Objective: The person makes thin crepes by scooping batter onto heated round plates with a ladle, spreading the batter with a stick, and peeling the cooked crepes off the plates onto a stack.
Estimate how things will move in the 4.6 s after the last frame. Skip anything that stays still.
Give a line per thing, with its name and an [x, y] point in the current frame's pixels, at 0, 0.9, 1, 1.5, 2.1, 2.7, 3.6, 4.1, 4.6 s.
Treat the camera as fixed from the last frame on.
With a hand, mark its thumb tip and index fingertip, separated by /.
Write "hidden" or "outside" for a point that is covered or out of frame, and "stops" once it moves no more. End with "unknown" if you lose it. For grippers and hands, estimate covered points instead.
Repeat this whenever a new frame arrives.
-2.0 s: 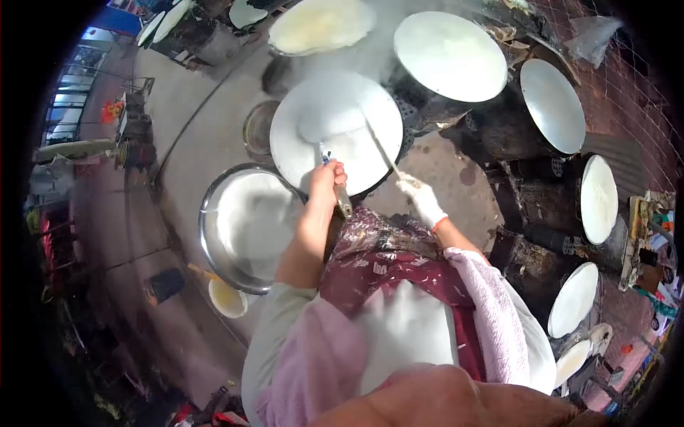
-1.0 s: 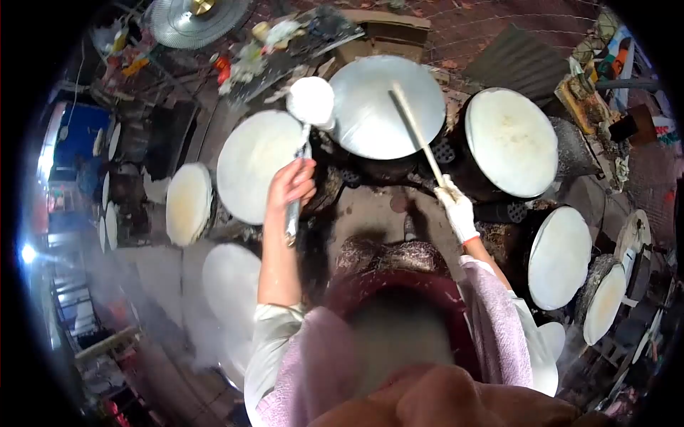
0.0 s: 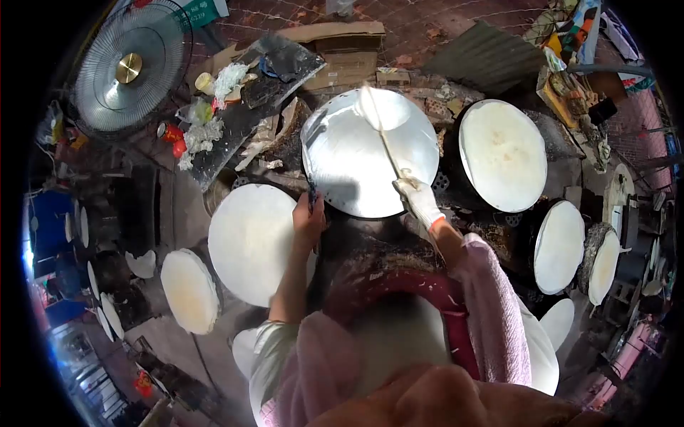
metal ladle: [307, 165] [311, 201] [312, 202] [315, 200] [302, 197] [365, 227] [302, 257] [340, 251] [342, 236]
wooden spreading stick: [389, 152] [381, 149] [392, 118] [376, 138] [394, 147] [418, 174] [377, 194] [430, 168] [413, 118]
left hand: [321, 198]/[323, 198] [332, 225]/[335, 230] [336, 227]/[337, 232] [341, 222]/[346, 228] [318, 220]/[315, 229] [367, 265]/[360, 265] [322, 283]/[327, 289] [364, 277]/[364, 280] [368, 266]/[369, 272]
right hand: [399, 186]/[398, 184] [418, 162]/[417, 165] [427, 141]/[424, 140] [419, 143]/[412, 142] [441, 139]/[428, 135] [455, 191]/[447, 190] [402, 226]/[409, 227] [444, 187]/[451, 187] [435, 144]/[445, 128]

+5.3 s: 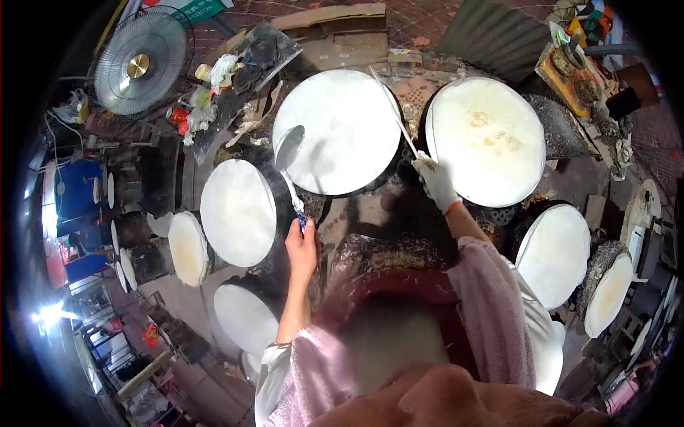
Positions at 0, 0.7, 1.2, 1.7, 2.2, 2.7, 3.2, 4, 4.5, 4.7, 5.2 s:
metal ladle: [292, 190] [316, 120] [301, 167] [284, 161] [338, 162] [373, 135] [432, 163] [436, 182] [471, 230] [476, 277] [441, 344]
wooden spreading stick: [403, 128] [391, 160] [322, 205] [410, 166] [425, 120] [643, 240] [541, 234] [543, 236] [661, 325] [642, 356] [613, 343]
thin crepe with browned spots: [485, 141] [485, 141] [485, 141] [485, 141] [492, 141] [603, 189] [569, 265] [567, 267] [630, 291] [635, 293] [610, 296]
thin pale crepe: [554, 254] [554, 254] [554, 254] [554, 254] [554, 254] [554, 254] hidden hidden [625, 283] [631, 284] [606, 288]
left hand: [309, 220]/[310, 231] [320, 135]/[320, 144] [310, 171]/[314, 177] [266, 178]/[279, 184] [308, 191]/[328, 196] [348, 148]/[358, 157] [405, 176]/[419, 188] [411, 196]/[425, 206] [450, 248]/[460, 253] [455, 292]/[467, 297] [418, 364]/[436, 363]
right hand: [415, 165]/[413, 163] [396, 208]/[403, 197] [326, 222]/[328, 216] [404, 218]/[415, 201] [436, 150]/[456, 137] [637, 242]/[651, 233] [543, 262]/[555, 254] [546, 270]/[553, 262] [654, 325]/[662, 323] [633, 342]/[636, 344] [605, 331]/[604, 335]

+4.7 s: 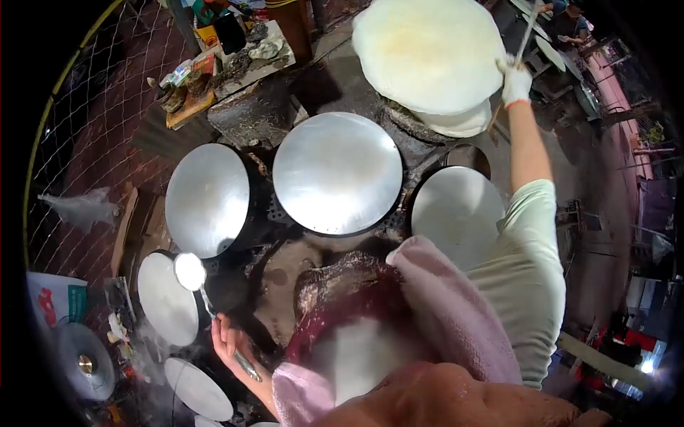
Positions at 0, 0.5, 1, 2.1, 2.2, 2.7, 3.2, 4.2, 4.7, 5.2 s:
metal ladle: [206, 301] [254, 355] outside outside outside outside outside [187, 207] [174, 201] [152, 233]
wooden spreading stick: [524, 45] [508, 94] [375, 151] [368, 421] [381, 416] outside [324, 390] [256, 189] [216, 196] [206, 195]
thin crepe with browned spots: [430, 51] [442, 88] [429, 89] stops
thin pale crepe: [430, 56] [441, 91] hidden hidden hidden hidden hidden hidden hidden hidden
left hand: [210, 322]/[218, 316] [263, 381]/[272, 370] outside outside/[380, 426] outside outside outside [191, 213]/[202, 219] [184, 217]/[181, 214] [161, 250]/[162, 250]
right hand: [496, 60]/[503, 55] [486, 105]/[493, 107] [380, 193]/[388, 178] [378, 416]/[368, 410] [389, 411]/[384, 406] outside [355, 384]/[342, 377] [287, 222]/[291, 205] [227, 218]/[235, 213] [222, 217]/[228, 210]

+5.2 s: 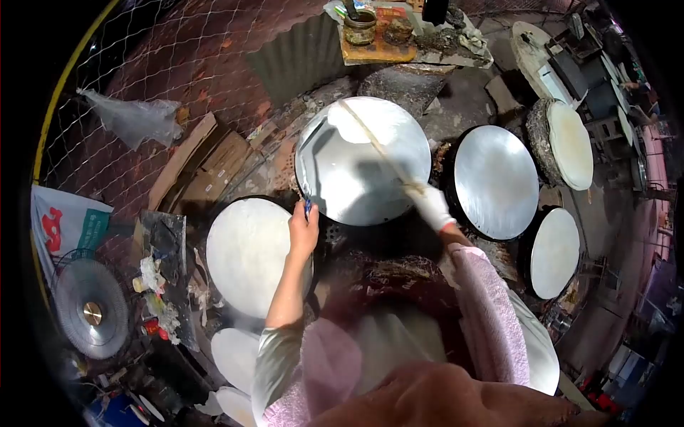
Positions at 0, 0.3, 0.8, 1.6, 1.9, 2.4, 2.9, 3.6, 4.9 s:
metal ladle: [301, 179] [287, 202] [289, 236] [294, 258] [283, 228] [312, 210] [331, 240] [271, 287] [324, 271]
wooden spreading stick: [387, 158] [377, 156] [380, 155] [379, 159] [373, 147] [382, 160] [384, 185] [356, 222] [374, 125]
left hand: [314, 206]/[309, 205] [303, 228]/[305, 233] [313, 258]/[315, 262] [317, 273]/[318, 281] [302, 246]/[303, 252] [322, 240]/[316, 244] [336, 270]/[330, 266] [292, 306]/[295, 306] [350, 292]/[351, 293]
right hand: [407, 191]/[409, 185] [402, 184]/[401, 183] [418, 172]/[412, 168] [423, 158]/[416, 159] [414, 145]/[407, 139] [422, 157]/[421, 159] [401, 224]/[394, 229] [377, 244]/[384, 241] [407, 162]/[409, 145]

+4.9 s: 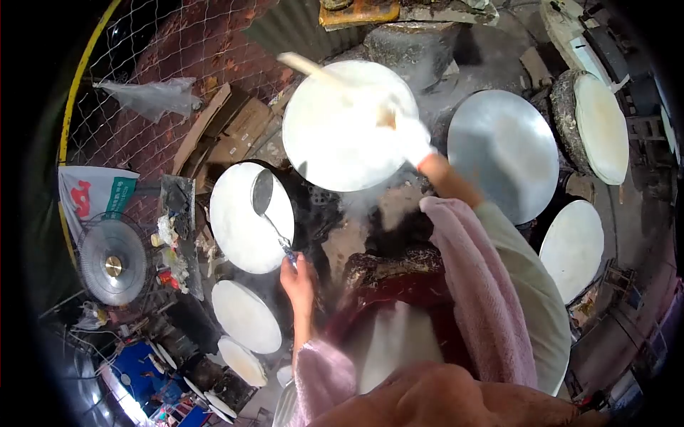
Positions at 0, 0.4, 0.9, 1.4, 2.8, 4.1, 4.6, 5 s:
metal ladle: [277, 233] [306, 177] [350, 120] [313, 159] [498, 103] [439, 180] [428, 183] [431, 171]
wooden spreading stick: [351, 89] [414, 144] [400, 179] [361, 167] [550, 190] [537, 148] [521, 160] [520, 165]
left hand: [300, 255]/[302, 257] [324, 201]/[325, 209] [354, 141]/[352, 146] [308, 163]/[321, 164] [496, 143]/[491, 139] [447, 213]/[445, 218] [437, 216]/[433, 222] [436, 199]/[428, 207]
right hand: [387, 126]/[393, 108] [429, 179]/[427, 171] [404, 208]/[403, 202] [375, 206]/[378, 195] [537, 222]/[541, 218] [552, 192]/[546, 187] [543, 196]/[536, 187] [549, 193]/[542, 188]

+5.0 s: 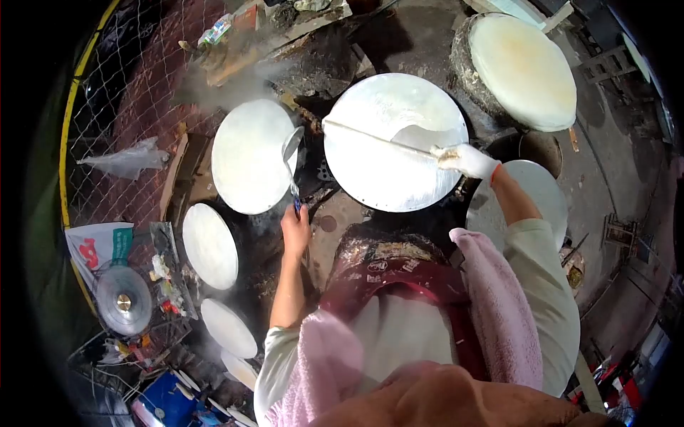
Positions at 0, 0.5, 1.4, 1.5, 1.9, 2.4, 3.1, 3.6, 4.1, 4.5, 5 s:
metal ladle: [293, 184] [318, 180] [261, 228] [260, 232] [276, 241] [302, 249] [307, 241] [335, 218] [399, 142] [370, 170] [338, 152]
wooden spreading stick: [398, 145] [408, 163] [383, 202] [386, 203] [412, 183] [412, 203] [452, 158] [445, 201] [434, 215] [392, 198] [423, 201]
left hand: [303, 206]/[300, 214] [312, 211]/[304, 211] [267, 255]/[268, 257] [267, 258]/[268, 259] [289, 266]/[290, 268] [316, 275]/[318, 277] [319, 266]/[318, 267] [344, 249]/[343, 253] [394, 155]/[392, 163] [372, 180]/[374, 185] [318, 162]/[328, 174]
right hand: [443, 165]/[437, 161] [445, 183]/[439, 176] [375, 221]/[371, 229] [376, 216]/[373, 224] [410, 218]/[409, 226] [424, 233]/[435, 222] [446, 204]/[456, 192] [449, 235]/[445, 228] [421, 253]/[424, 245] [377, 236]/[378, 229] [408, 237]/[413, 233]

